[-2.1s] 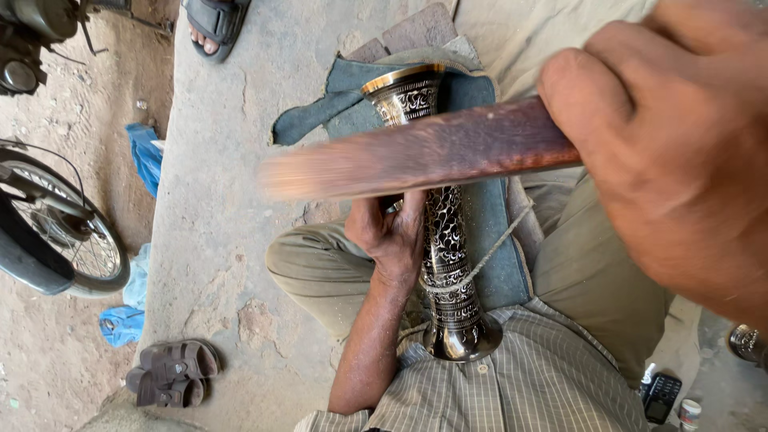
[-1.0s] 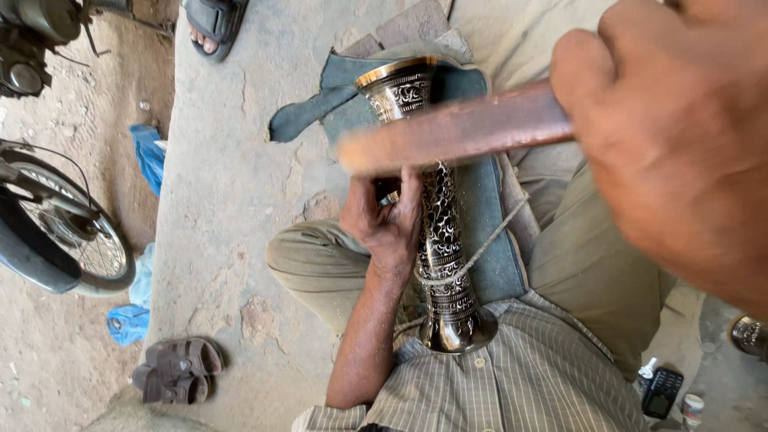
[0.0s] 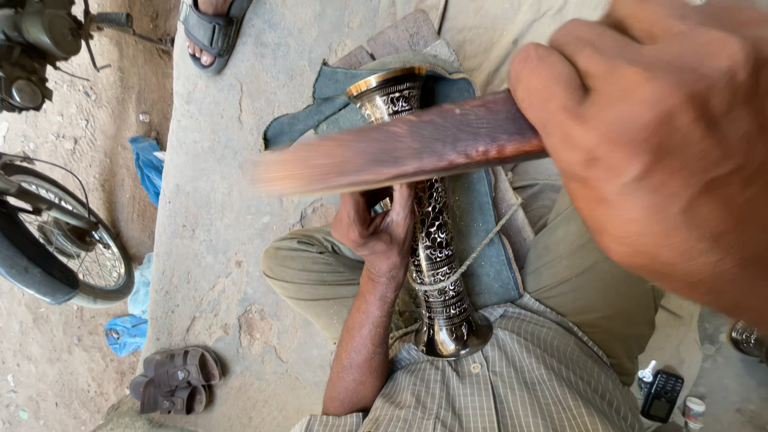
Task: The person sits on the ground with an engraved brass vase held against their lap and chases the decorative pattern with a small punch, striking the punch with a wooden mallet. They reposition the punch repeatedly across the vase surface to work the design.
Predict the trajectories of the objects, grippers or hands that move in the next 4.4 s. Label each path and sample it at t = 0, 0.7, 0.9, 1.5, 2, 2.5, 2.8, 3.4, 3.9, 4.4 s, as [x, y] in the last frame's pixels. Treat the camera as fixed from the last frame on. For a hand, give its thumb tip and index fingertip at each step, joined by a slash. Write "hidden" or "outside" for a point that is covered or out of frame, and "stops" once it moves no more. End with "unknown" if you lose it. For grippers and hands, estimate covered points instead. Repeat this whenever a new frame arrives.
wooden mallet stick: [432, 143] [485, 119] [466, 144] [460, 120] [637, 119] [577, 27] [553, 57] outside outside [539, 16]
small steel punch: hidden [279, 190] [314, 204] [331, 172] [339, 120] [336, 114] [330, 127] [308, 84] [346, 68] [356, 87]
engraved black and brass vase: [427, 214] [427, 214] [427, 214] [427, 193] [401, 187] stops
left hand: [403, 173]/[375, 168] [300, 193]/[286, 190] [326, 204]/[318, 183] [345, 181]/[339, 154] [351, 155]/[340, 102] [349, 149]/[334, 101] [344, 154]/[333, 118] [328, 112]/[310, 72] [365, 110]/[340, 54] [375, 115]/[347, 66]
right hand: [548, 126]/[549, 97] [484, 227]/[487, 202] [450, 232]/[451, 192] [437, 202]/[451, 171] [550, 194]/[584, 94] [667, 83]/[674, 13] [646, 40]/outside [683, 53]/[709, 35] outside [676, 15]/outside

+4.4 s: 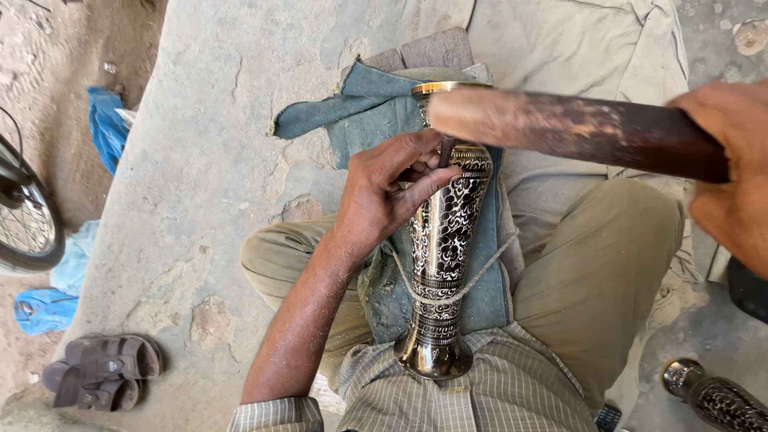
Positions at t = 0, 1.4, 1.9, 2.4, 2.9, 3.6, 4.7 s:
wooden mallet stick: [594, 132] [610, 67] [578, 102] [590, 123] [685, 241] [615, 222] [667, 251]
small steel punch: [445, 154] [437, 147] [436, 149] [435, 153] [500, 186] [499, 185] [501, 218]
left hand: [456, 178]/[443, 136] [444, 174]/[435, 127] [444, 176]/[435, 130] [447, 176]/[435, 136] [495, 210]/[516, 165] [490, 207]/[503, 167] [494, 243]/[506, 212]
right hand: [690, 164]/[658, 114] [640, 137]/[643, 102] [637, 136]/[650, 106] [645, 154]/[669, 131] [604, 273]/[631, 244] [632, 279]/[643, 260] [598, 306]/[620, 269]

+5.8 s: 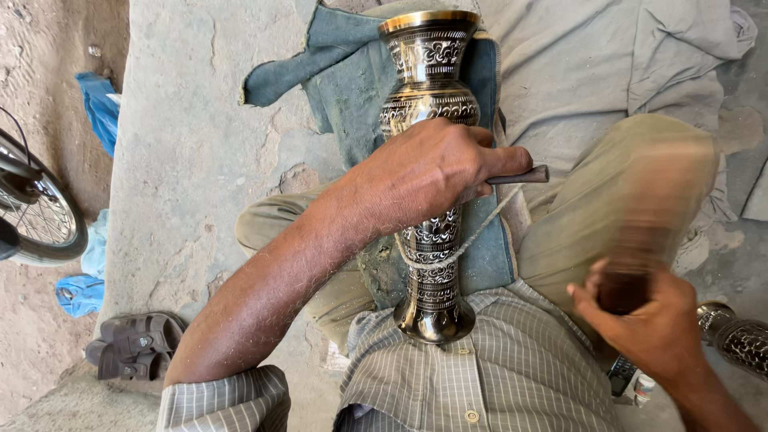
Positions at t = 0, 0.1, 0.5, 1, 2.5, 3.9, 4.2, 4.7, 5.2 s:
wooden mallet stick: [646, 228] [609, 232] [655, 216] [601, 231] [710, 275] [716, 231] [703, 227] [720, 211] [601, 144]
small steel punch: [514, 176] [513, 175] [513, 171] [512, 172] [501, 165] [489, 170] [499, 175] [451, 157] [450, 168]
left hand: [496, 191]/[538, 157] [489, 193]/[527, 157] [496, 192]/[534, 154] [497, 194]/[535, 152] [490, 192]/[515, 151] [479, 194]/[495, 151] [484, 198]/[506, 159] [451, 187]/[443, 153] [455, 191]/[451, 155]
right hand: [566, 293]/[590, 270] [575, 289]/[597, 266] [575, 288]/[595, 269] [585, 287]/[608, 270] [590, 285]/[610, 265] [618, 263]/[654, 233] [601, 276]/[622, 260] [685, 211]/[694, 194] [680, 181]/[679, 143]

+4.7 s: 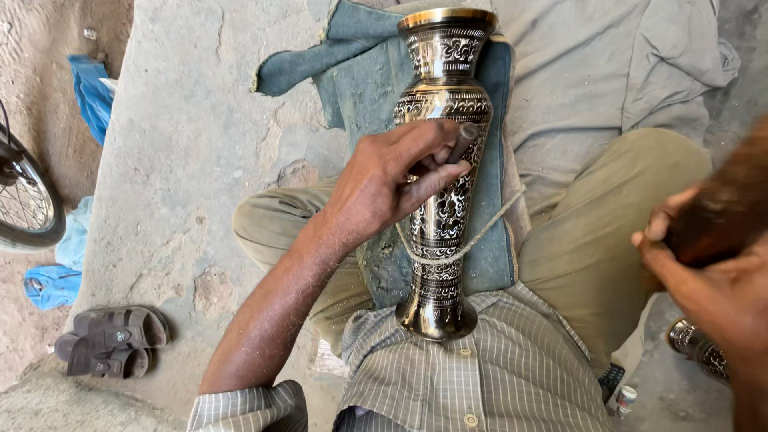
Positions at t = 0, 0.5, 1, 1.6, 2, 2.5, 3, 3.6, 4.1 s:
wooden mallet stick: [722, 214] [606, 145] [620, 136] [593, 161] [608, 153] [718, 172] [586, 194] [713, 111] [632, 93]
small steel punch: [461, 145] [460, 157] [459, 148] [453, 157] [458, 152] [456, 155] [471, 174] [428, 99] [420, 100]
left hand: [459, 176]/[453, 141] [463, 181]/[462, 143] [458, 176]/[459, 137] [454, 175]/[455, 138] [453, 174]/[455, 139] [456, 176]/[456, 142] [462, 193]/[476, 158] [443, 134]/[428, 111] [430, 133]/[423, 95]
right hand: [688, 213]/[696, 198] [684, 183]/[685, 145] [682, 195]/[673, 144] [676, 196]/[664, 137] [689, 207]/[670, 145] [652, 189]/[653, 178] [619, 231]/[638, 196] [653, 197]/[665, 185] [629, 156]/[648, 124]

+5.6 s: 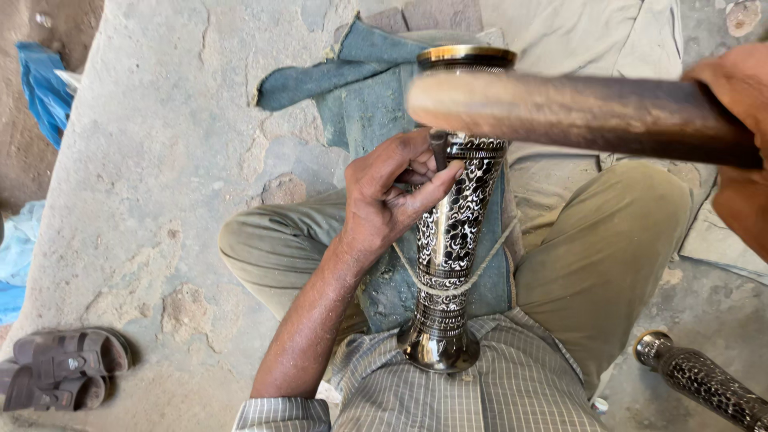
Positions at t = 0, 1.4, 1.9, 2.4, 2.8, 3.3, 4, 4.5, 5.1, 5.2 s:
wooden mallet stick: [594, 114] [619, 100] [698, 40] [564, 77] [568, 96] [571, 66] [598, 42] [649, 67] [628, 89] [612, 129]
small steel punch: [439, 151] [421, 147] [413, 149] [425, 144] [429, 144] [430, 140] [434, 143] [427, 161] [445, 162] [448, 167]
left hand: [455, 170]/[440, 131] [446, 162]/[428, 155] [441, 163]/[417, 150] [449, 161]/[429, 138] [451, 160]/[430, 133] [451, 161]/[433, 130] [452, 163]/[434, 132] [449, 180]/[433, 144] [456, 192]/[448, 145] [458, 191]/[450, 149]
right hand: [676, 122]/[682, 80] [709, 122]/[692, 72] [732, 111]/[695, 52] [704, 78]/[677, 24] [692, 88]/[664, 48] [690, 92]/[686, 59] [689, 103]/[668, 54] [682, 136]/[664, 100] [685, 158]/[675, 118] [686, 161]/[676, 121]

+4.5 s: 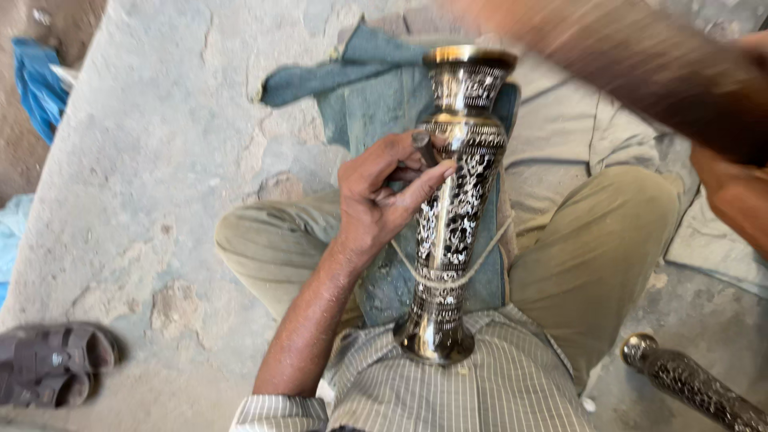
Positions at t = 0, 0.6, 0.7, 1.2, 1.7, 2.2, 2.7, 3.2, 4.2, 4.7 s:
wooden mallet stick: [642, 66] [621, 88] [605, 126] [608, 141] [610, 126] [675, 91] [648, 122] [728, 83] [759, 180] outside
small steel punch: [427, 151] [445, 154] [447, 159] [452, 157] [455, 156] [458, 159] [461, 162] [447, 161] [442, 164] [452, 149]
left hand: [448, 171]/[433, 134] [455, 184]/[448, 137] [457, 183]/[450, 140] [459, 182]/[453, 139] [459, 181]/[456, 138] [461, 183]/[461, 142] [465, 183]/[465, 147] [452, 190]/[445, 138] [451, 189]/[447, 145] [461, 182]/[450, 140]
right hand: [672, 132]/[655, 98] [675, 155]/[666, 116] [675, 157]/[666, 119] [688, 165]/[680, 122] [704, 179]/[685, 137] [680, 166]/[678, 121] [717, 185]/[698, 154] [694, 180]/[701, 168] [678, 189]/[693, 182] [681, 161]/[690, 133]

